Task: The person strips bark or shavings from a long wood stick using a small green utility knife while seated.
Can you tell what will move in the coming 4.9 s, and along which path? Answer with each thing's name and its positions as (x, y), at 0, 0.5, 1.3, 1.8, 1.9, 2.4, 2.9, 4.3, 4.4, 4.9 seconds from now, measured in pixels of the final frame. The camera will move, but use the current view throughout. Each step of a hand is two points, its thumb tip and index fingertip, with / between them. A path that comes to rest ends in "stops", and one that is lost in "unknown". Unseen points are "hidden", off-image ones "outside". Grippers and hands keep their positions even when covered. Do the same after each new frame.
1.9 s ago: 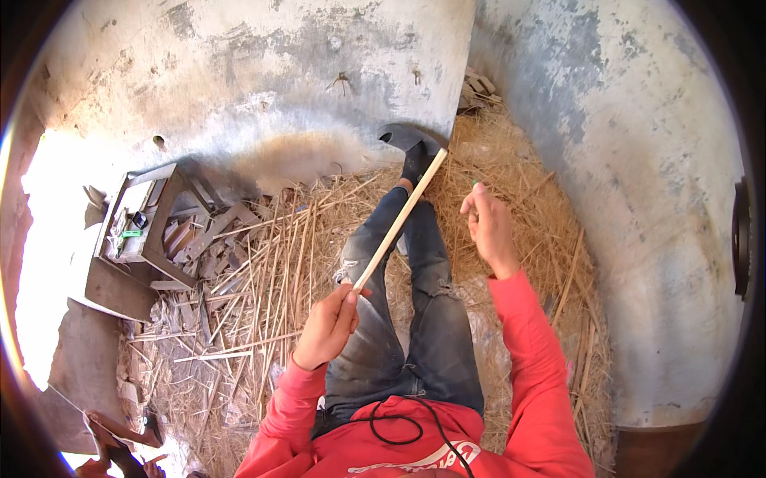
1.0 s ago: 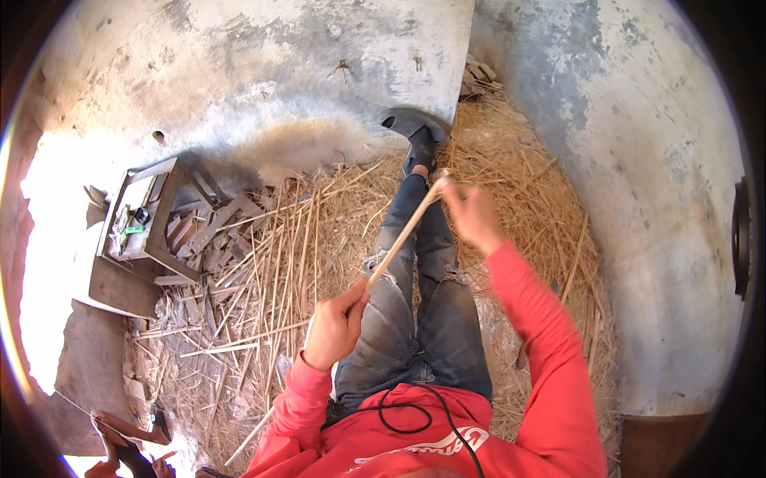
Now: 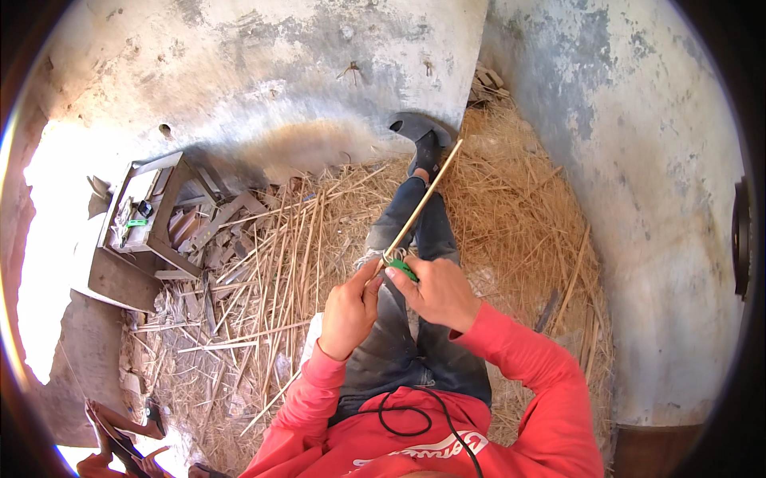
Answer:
long thin wood stick: (378, 265) (370, 268) (370, 273) (371, 274) (369, 274) (372, 286) (353, 284) (370, 281) (370, 280) (375, 271)
green utility knife: (406, 270) (398, 264) (402, 273) (409, 253) (398, 264) (456, 207) (440, 216) hidden hidden hidden
left hand: (375, 280)/(375, 262) (370, 275)/(368, 258) (371, 279)/(367, 261) (370, 284)/(371, 265) (370, 284)/(370, 265) (373, 289)/(373, 271) (359, 292)/(356, 277) (367, 296)/(363, 276) (369, 293)/(365, 275) (380, 284)/(374, 264)
right hand: (394, 262)/(414, 268) (381, 269)/(399, 265) (388, 272)/(408, 277) (395, 257)/(415, 262) (395, 246)/(415, 252) (438, 205)/(455, 218) (433, 225)/(447, 236) (462, 190)/(463, 206) (456, 192)/(458, 211) (439, 205)/(439, 225)

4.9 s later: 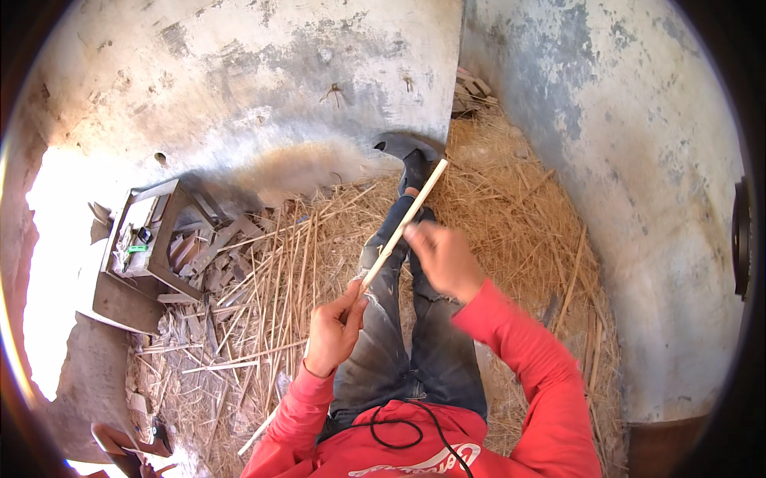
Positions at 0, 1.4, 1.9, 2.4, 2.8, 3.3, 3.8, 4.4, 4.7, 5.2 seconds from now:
long thin wood stick: (359, 290) (371, 290) (369, 279) (368, 281) (364, 280) (368, 272) (364, 275) (357, 256) (351, 261) (371, 268)
green utility knife: hidden hidden hidden hidden hidden hidden (399, 247) (409, 274) (478, 210) (396, 263)
left hand: (365, 303)/(359, 283) (375, 291)/(376, 275) (374, 285)/(378, 272) (373, 284)/(384, 276) (369, 286)/(377, 273) (373, 279)/(379, 262) (371, 280)/(372, 255) (361, 271)/(357, 243) (357, 273)/(349, 250) (375, 277)/(371, 258)
right hand: (416, 223)/(420, 242) (415, 221)/(417, 237) (404, 230)/(413, 242) (397, 242)/(412, 253) (397, 229)/(408, 241) (390, 245)/(403, 249) (400, 247)/(412, 272) (388, 271)/(399, 272) (455, 211)/(460, 223) (384, 267)/(407, 269)

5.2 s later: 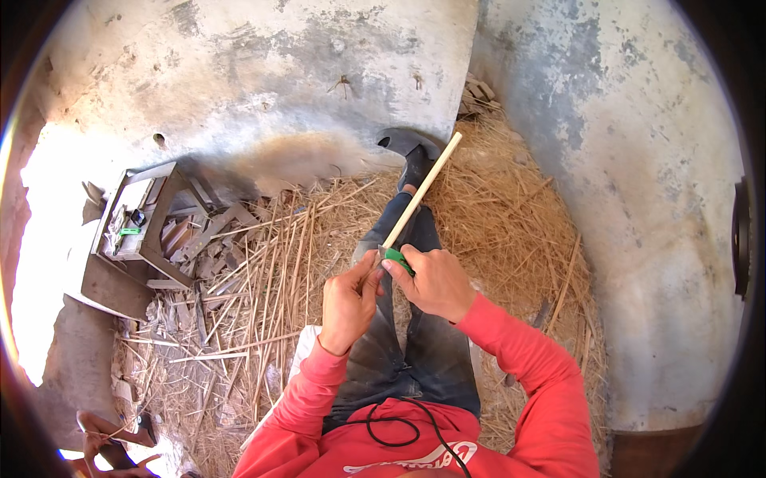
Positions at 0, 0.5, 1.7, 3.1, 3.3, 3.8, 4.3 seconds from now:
long thin wood stick: (375, 263) (371, 280) (367, 299) (366, 277) (357, 297) (374, 285) (369, 285)
green utility knife: (400, 259) (417, 232) (428, 244) (392, 270) (407, 259) (448, 228) (396, 284)
left hand: (378, 272)/(374, 253) (376, 288)/(372, 272) (370, 302)/(370, 284) (366, 285)/(367, 270) (354, 307)/(356, 293) (371, 294)/(369, 274) (370, 288)/(367, 274)
right hand: (389, 263)/(410, 265) (410, 236)/(424, 247) (410, 253)/(423, 262) (380, 276)/(401, 272) (487, 172)/(487, 192) (418, 227)/(421, 233) (385, 280)/(404, 282)

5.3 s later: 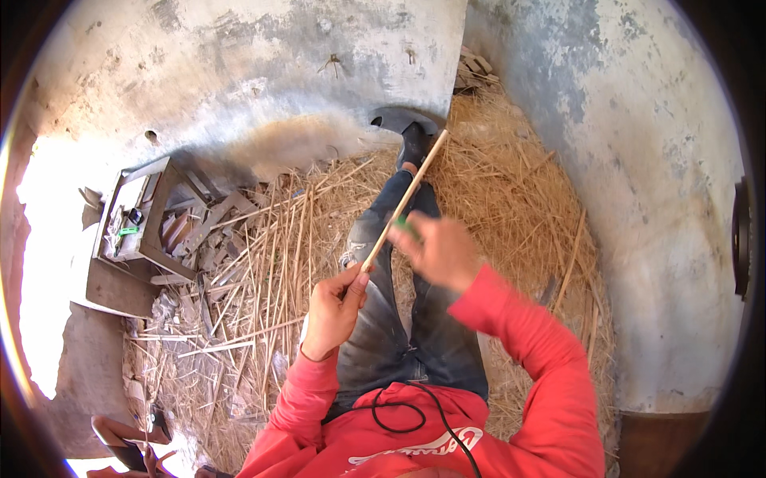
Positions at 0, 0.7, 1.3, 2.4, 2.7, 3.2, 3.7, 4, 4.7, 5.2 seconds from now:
long thin wood stick: (361, 271) (357, 279) (359, 284) (364, 288) (364, 279) (377, 283) (370, 274) (377, 278) (368, 286) (356, 295)
green utility knife: (407, 227) (433, 186) (436, 202) (463, 181) (403, 253) (428, 241) (421, 260) (406, 269) (421, 233) (505, 169)
left hand: (367, 275)/(374, 267) (363, 284)/(365, 271) (362, 285)/(358, 272) (366, 295)/(375, 290) (370, 282)/(375, 268) (377, 290)/(372, 273) (372, 281)/(365, 264) (379, 283)/(373, 268) (371, 292)/(365, 280) (356, 307)/(352, 291)
right hand: (395, 231)/(414, 231) (437, 188)/(446, 205) (412, 215)/(428, 230) (432, 181)/(430, 193) (384, 257)/(399, 256) (414, 228)/(428, 238) (412, 267)/(421, 260) (395, 275)/(405, 267) (407, 252)/(410, 243) (507, 169)/(486, 182)

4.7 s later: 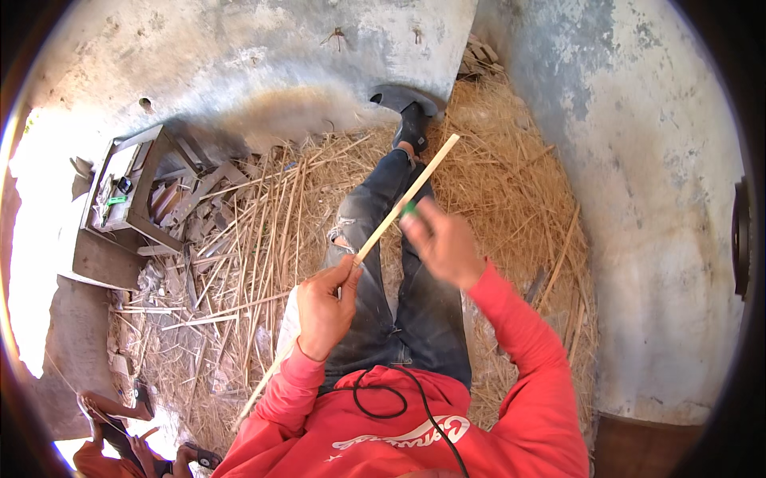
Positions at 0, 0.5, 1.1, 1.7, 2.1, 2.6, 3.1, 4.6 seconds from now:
long thin wood stick: (354, 263) (341, 272) (349, 264) (356, 249) (366, 237) (365, 230) (345, 217) (378, 229)
green utility knife: (412, 212) (502, 152) hidden hidden hidden (429, 222) (393, 254) (408, 218)
left hand: (357, 270)/(352, 257) (341, 285)/(337, 268) (352, 272)/(348, 257) (364, 253)/(358, 240) (372, 242)/(367, 225) (369, 237)/(369, 214) (344, 221)/(348, 195) (380, 239)/(380, 222)
right hand: (397, 230)/(400, 221) (504, 153)/(482, 165) (446, 175)/(437, 180) (418, 189)/(414, 196) (401, 204)/(402, 219) (416, 201)/(415, 232) (379, 252)/(376, 245) (406, 212)/(411, 217)

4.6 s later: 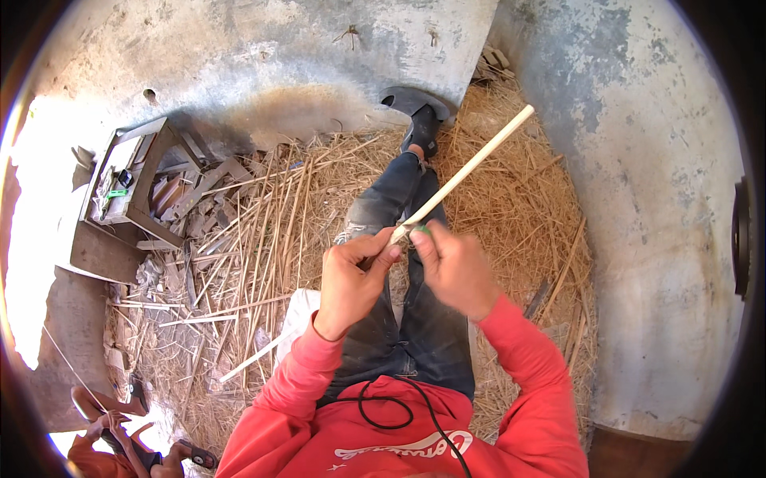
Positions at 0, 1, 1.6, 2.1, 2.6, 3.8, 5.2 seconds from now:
long thin wood stick: (390, 241) (383, 236) (372, 243) (366, 253) (349, 284) (343, 276) (401, 244)
green utility knife: (423, 232) (430, 234) (399, 242) (411, 238) (482, 191) (436, 235) (520, 199)
left hand: (392, 252)/(392, 233) (389, 248)/(381, 224) (374, 250)/(368, 232) (370, 259)/(375, 242) (364, 277)/(366, 263) (338, 282)/(350, 264) (319, 296)/(322, 281)
right hand: (422, 226)/(425, 230) (396, 230)/(397, 227) (393, 245)/(409, 249) (401, 244)/(416, 243) (471, 192)/(471, 202) (435, 225)/(443, 229) (522, 171)/(513, 180)

